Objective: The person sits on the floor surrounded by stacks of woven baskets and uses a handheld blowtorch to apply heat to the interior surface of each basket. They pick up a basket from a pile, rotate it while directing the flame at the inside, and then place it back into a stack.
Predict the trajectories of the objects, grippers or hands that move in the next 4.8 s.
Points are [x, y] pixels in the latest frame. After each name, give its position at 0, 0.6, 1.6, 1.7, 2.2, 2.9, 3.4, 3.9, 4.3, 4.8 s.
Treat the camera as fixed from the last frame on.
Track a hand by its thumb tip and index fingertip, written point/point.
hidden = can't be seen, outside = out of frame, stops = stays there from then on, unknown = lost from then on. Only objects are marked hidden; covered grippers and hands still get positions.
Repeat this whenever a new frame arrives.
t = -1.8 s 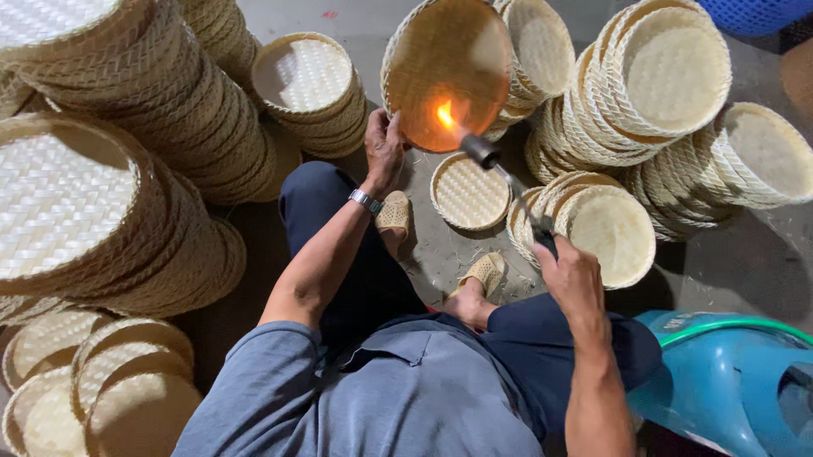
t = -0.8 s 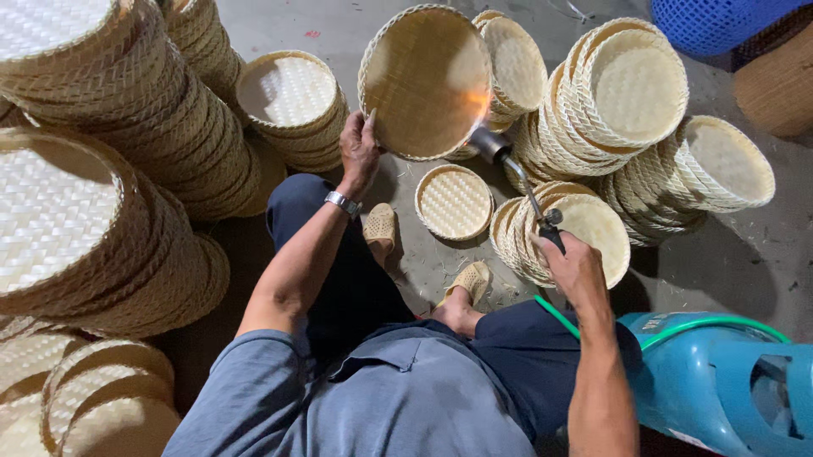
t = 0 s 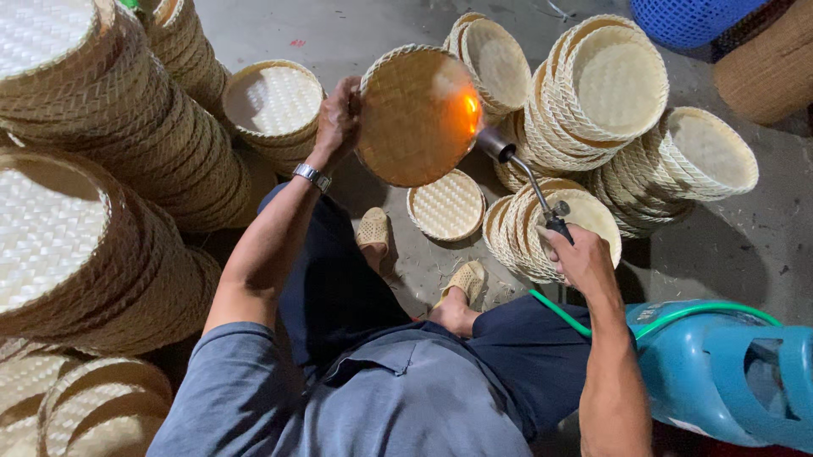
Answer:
gas blowtorch: [531, 179] [518, 165] [541, 184] [526, 182] [456, 205] [522, 151] [470, 153] [469, 179] [526, 134] [465, 198]
round woven basket: [417, 116] [435, 142] [417, 178] [408, 180] [410, 122] [412, 123] [412, 126] [405, 113] [407, 113] [379, 98]
left hand: [354, 101]/[359, 83] [392, 121]/[390, 96] [402, 173]/[399, 170] [396, 161]/[394, 155] [359, 130]/[369, 126] [348, 135]/[358, 139] [359, 137]/[368, 136] [349, 130]/[359, 127] [347, 130]/[360, 118] [323, 130]/[334, 116]
right hand: [544, 230]/[549, 248] [525, 221]/[531, 235] [548, 252]/[547, 265] [532, 246]/[534, 257] [491, 258]/[490, 255] [540, 211]/[543, 225] [493, 218]/[502, 224] [502, 225]/[512, 231] [548, 189]/[554, 206] [501, 251]/[506, 260]

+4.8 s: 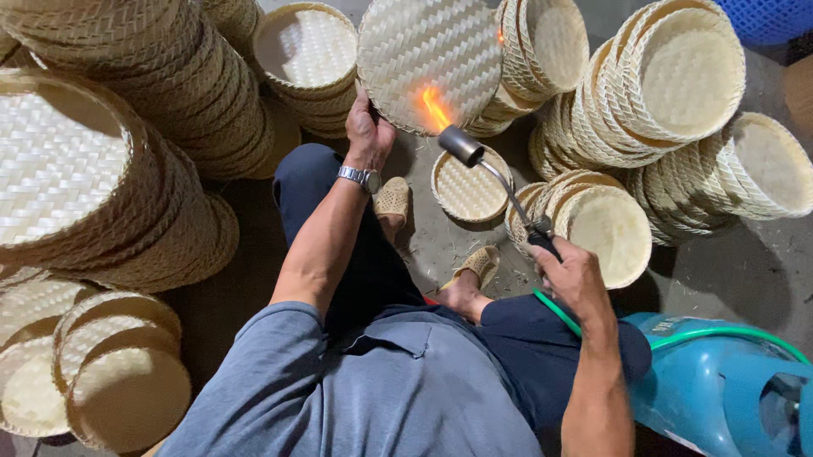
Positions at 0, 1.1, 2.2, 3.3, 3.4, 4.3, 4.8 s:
gas blowtorch: [506, 187] [545, 153] [571, 167] [579, 160] [588, 154] [546, 114] [551, 110]
round woven basket: [428, 61] [489, 128] [389, 44] [304, 47] stops
round woven basket: [471, 183] [471, 183] [471, 183] [471, 183] [471, 183] [471, 183] [463, 197]
left hand: [363, 86]/[376, 73] [429, 109]/[440, 112] [413, 84]/[414, 87] [339, 106]/[344, 103] [341, 111]/[342, 106] [449, 187]/[434, 172] [436, 201]/[429, 204]
right hand: [534, 249]/[537, 259] [573, 217]/[579, 239] [580, 240]/[574, 254] [584, 236]/[581, 242] [591, 229]/[586, 232] [549, 181]/[550, 182] [550, 176]/[547, 181]

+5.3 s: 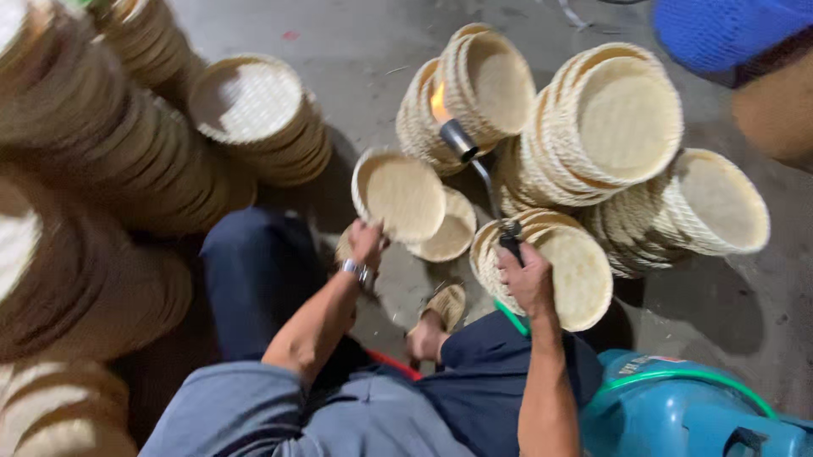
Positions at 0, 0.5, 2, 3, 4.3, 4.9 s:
gas blowtorch: [485, 182] [450, 227] [508, 190] [501, 186] [566, 201] [463, 214]
round woven basket: [399, 196] [362, 119] [405, 141] [403, 147] [460, 274] [419, 166]
left hand: [382, 220]/[375, 219] [347, 157]/[339, 167] [360, 175]/[360, 169] [360, 178]/[362, 175] [402, 226]/[412, 206] [364, 179]/[371, 176]
right hand: [500, 250]/[498, 252] [463, 294]/[472, 290] [515, 259]/[518, 267] [502, 259]/[501, 274] [529, 291]/[540, 292] [472, 283]/[484, 287]

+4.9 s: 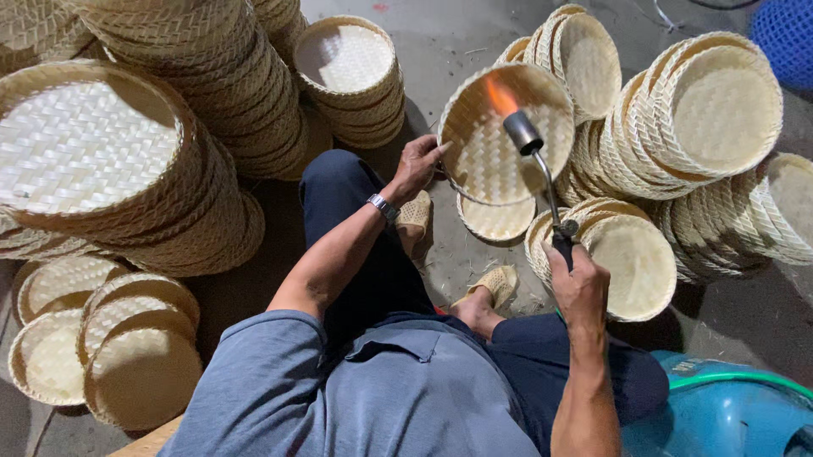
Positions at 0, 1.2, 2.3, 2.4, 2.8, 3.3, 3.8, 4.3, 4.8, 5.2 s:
gas blowtorch: [546, 180] [547, 181] [567, 150] [565, 162] [559, 150] [610, 189] [593, 198] [526, 204] [601, 161] [538, 186]
round woven basket: [506, 133] [465, 73] [498, 120] [497, 119] [494, 141] [466, 171] [474, 138] [483, 113] [495, 122] [495, 106]
left hand: [446, 144]/[451, 144] [421, 121]/[420, 120] [441, 134]/[442, 127] [438, 131]/[440, 125] [443, 138]/[440, 107] [453, 189]/[468, 158] [469, 128]/[457, 128] [432, 107]/[442, 107] [440, 100]/[453, 104] [443, 104]/[453, 99]
right hand: [549, 248]/[558, 255] [560, 244]/[570, 245] [575, 216]/[582, 221] [575, 227]/[582, 233] [564, 217]/[572, 230] [605, 257]/[604, 277] [589, 265]/[592, 278] [547, 268]/[553, 271] [599, 228]/[603, 250] [557, 256]/[563, 249]

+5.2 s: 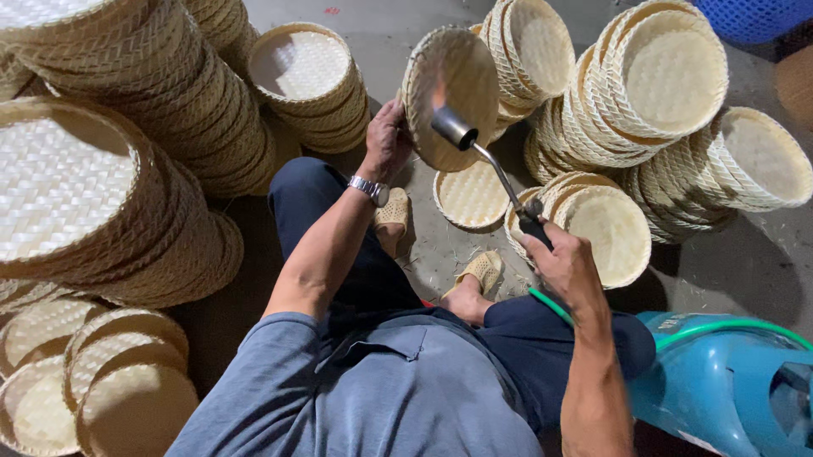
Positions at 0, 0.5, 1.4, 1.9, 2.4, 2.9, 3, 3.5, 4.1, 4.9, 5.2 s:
gas blowtorch: [498, 171] [519, 165] [562, 169] [563, 131] [574, 171] [527, 177] [545, 166] [591, 148] [552, 149] [514, 116] [541, 131]
round woven basket: [450, 99] [440, 84] [444, 65] [462, 103] [465, 98] [466, 96] [459, 91] [468, 113] [443, 97] [416, 91] [371, 36]
left hand: [399, 103]/[408, 97] [375, 92]/[383, 86] [363, 62]/[375, 57] [397, 84]/[407, 88] [399, 85]/[411, 85] [418, 85]/[429, 83] [413, 82]/[422, 79] [409, 89]/[421, 89] [404, 80]/[414, 82] [392, 76]/[400, 75] [393, 65]/[394, 66]
right hand: [524, 237]/[530, 229] [540, 233]/[550, 231] [576, 234]/[572, 246] [578, 211]/[575, 223] [583, 238]/[578, 241] [554, 240]/[561, 258] [564, 234]/[566, 252] [603, 206]/[602, 229] [570, 219]/[575, 237] [530, 184]/[534, 202] [551, 204]/[550, 216]

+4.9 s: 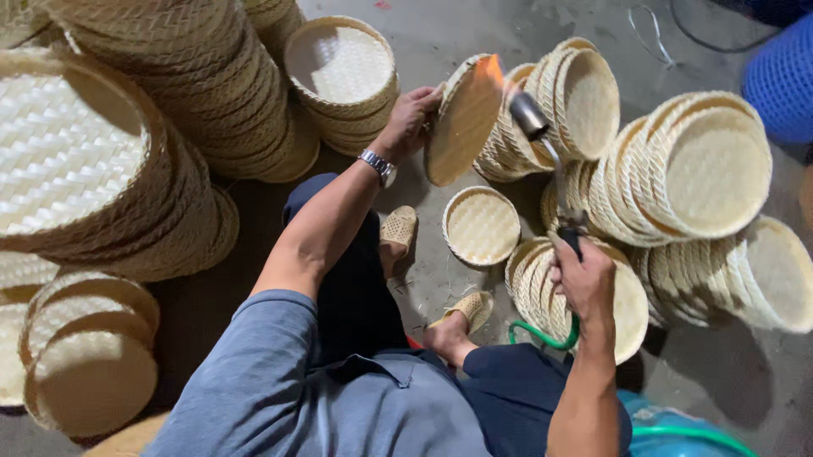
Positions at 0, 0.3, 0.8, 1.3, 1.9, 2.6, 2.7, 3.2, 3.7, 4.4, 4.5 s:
gas blowtorch: [556, 168] [578, 188] [590, 215] [581, 212] [606, 205] [645, 174] [635, 170] [621, 166] [636, 165] [620, 182] [614, 182]
round woven basket: [464, 118] [433, 53] [336, 55] [334, 61] [343, 52] stops
round woven basket: [481, 225] [481, 225] [481, 225] [481, 225] [481, 225] [481, 225] [481, 225] [481, 214] [469, 224] [472, 41] [467, 39]
left hand: [439, 90]/[447, 92] [444, 81]/[444, 81] [362, 108]/[364, 107] [371, 119]/[362, 94] [371, 112]/[361, 81] [438, 237]/[426, 235] [439, 240]/[429, 243] [444, 230]/[439, 234] [433, 232]/[432, 233] [435, 79]/[430, 83] [433, 79]/[428, 86]
right hand: [556, 240]/[554, 257] [571, 263]/[566, 274] [580, 298]/[576, 301] [571, 292]/[567, 298] [587, 284]/[582, 287] [601, 246]/[591, 254] [597, 242]/[586, 250] [590, 235]/[579, 243] [598, 240]/[587, 245] [589, 268]/[583, 276] [585, 266]/[581, 275]

